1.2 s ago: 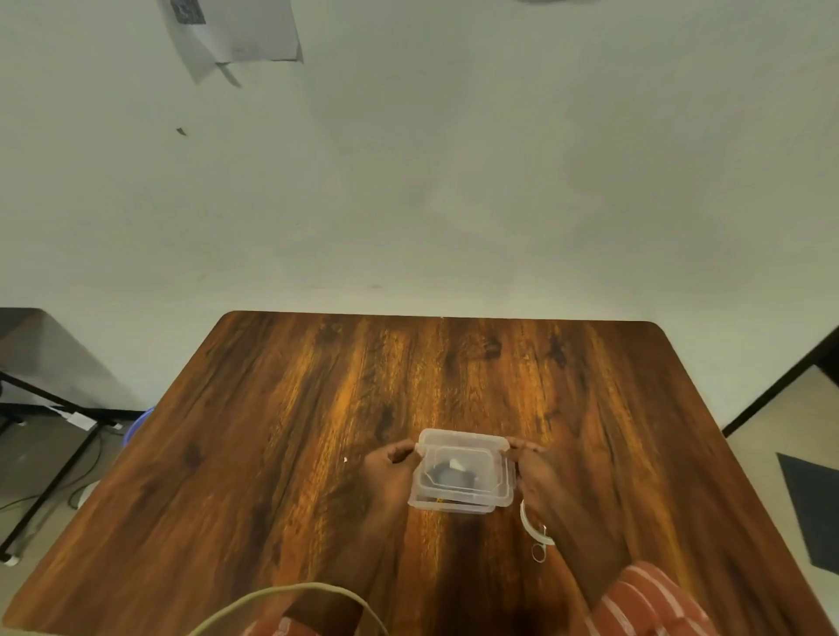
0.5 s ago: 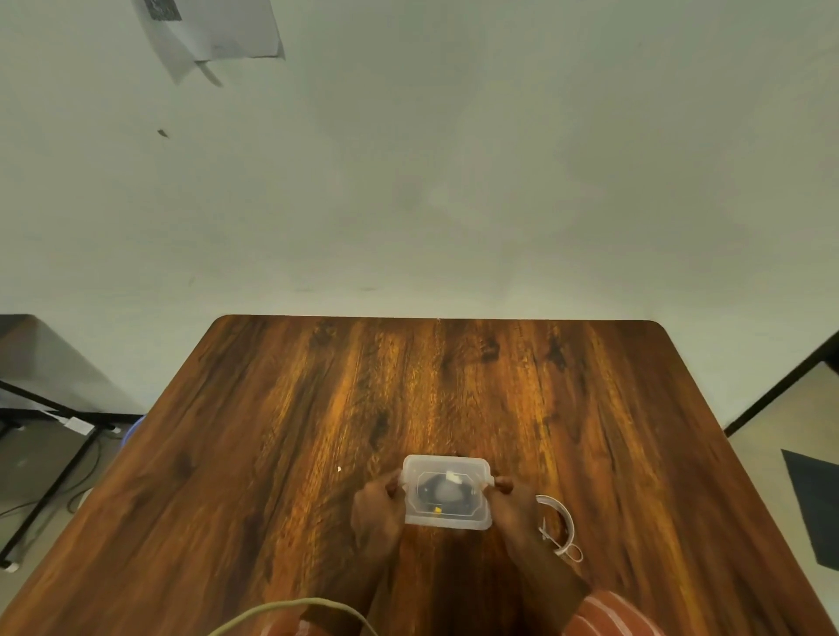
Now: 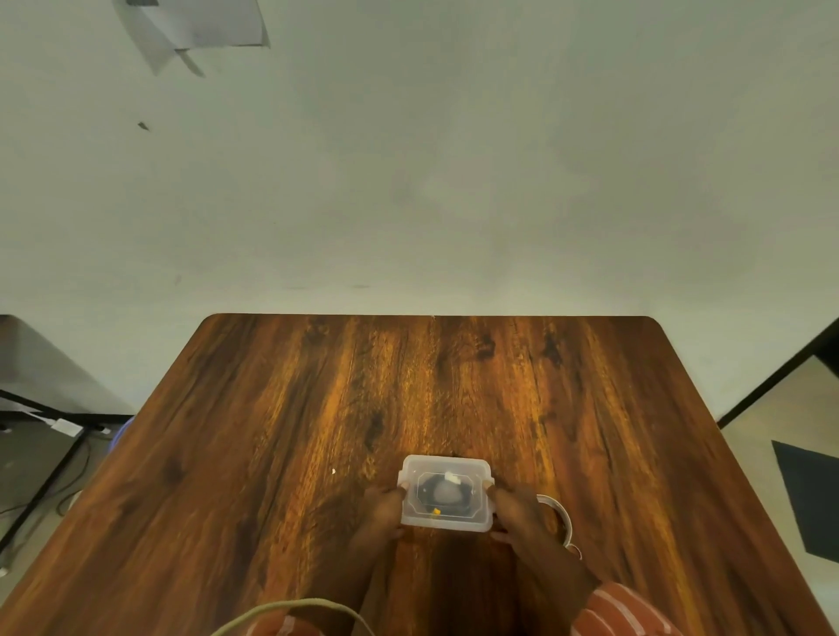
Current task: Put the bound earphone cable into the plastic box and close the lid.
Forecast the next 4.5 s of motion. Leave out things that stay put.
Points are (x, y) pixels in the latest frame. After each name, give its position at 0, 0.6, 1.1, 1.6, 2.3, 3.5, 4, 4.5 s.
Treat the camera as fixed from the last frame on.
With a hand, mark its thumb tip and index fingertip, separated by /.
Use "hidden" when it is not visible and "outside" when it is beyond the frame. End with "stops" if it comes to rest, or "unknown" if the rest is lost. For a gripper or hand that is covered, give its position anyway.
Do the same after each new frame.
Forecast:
clear plastic lid: (447, 489) (437, 439) (438, 439) (437, 452) stops
clear plastic box with red latches: (447, 498) (437, 446) (438, 448) (438, 460) stops
roll of clear tape: (551, 521) (551, 521) (551, 521) (551, 521) (444, 420) (422, 443) stops
small metal scissors: (545, 556) (545, 556) (545, 556) (545, 556) hidden hidden (475, 453) (457, 452)
left hand: (404, 491)/(400, 494) (401, 452)/(401, 454) (399, 436)/(394, 437) (454, 405)/(443, 365) (402, 474)/(399, 452) (415, 457)/(397, 431) (415, 465)/(409, 450) (404, 463)/(394, 438)
right hand: (484, 483)/(492, 492) (478, 450)/(476, 450) (482, 444)/(480, 440) (510, 457)/(529, 421) (428, 451)/(448, 410) unknown

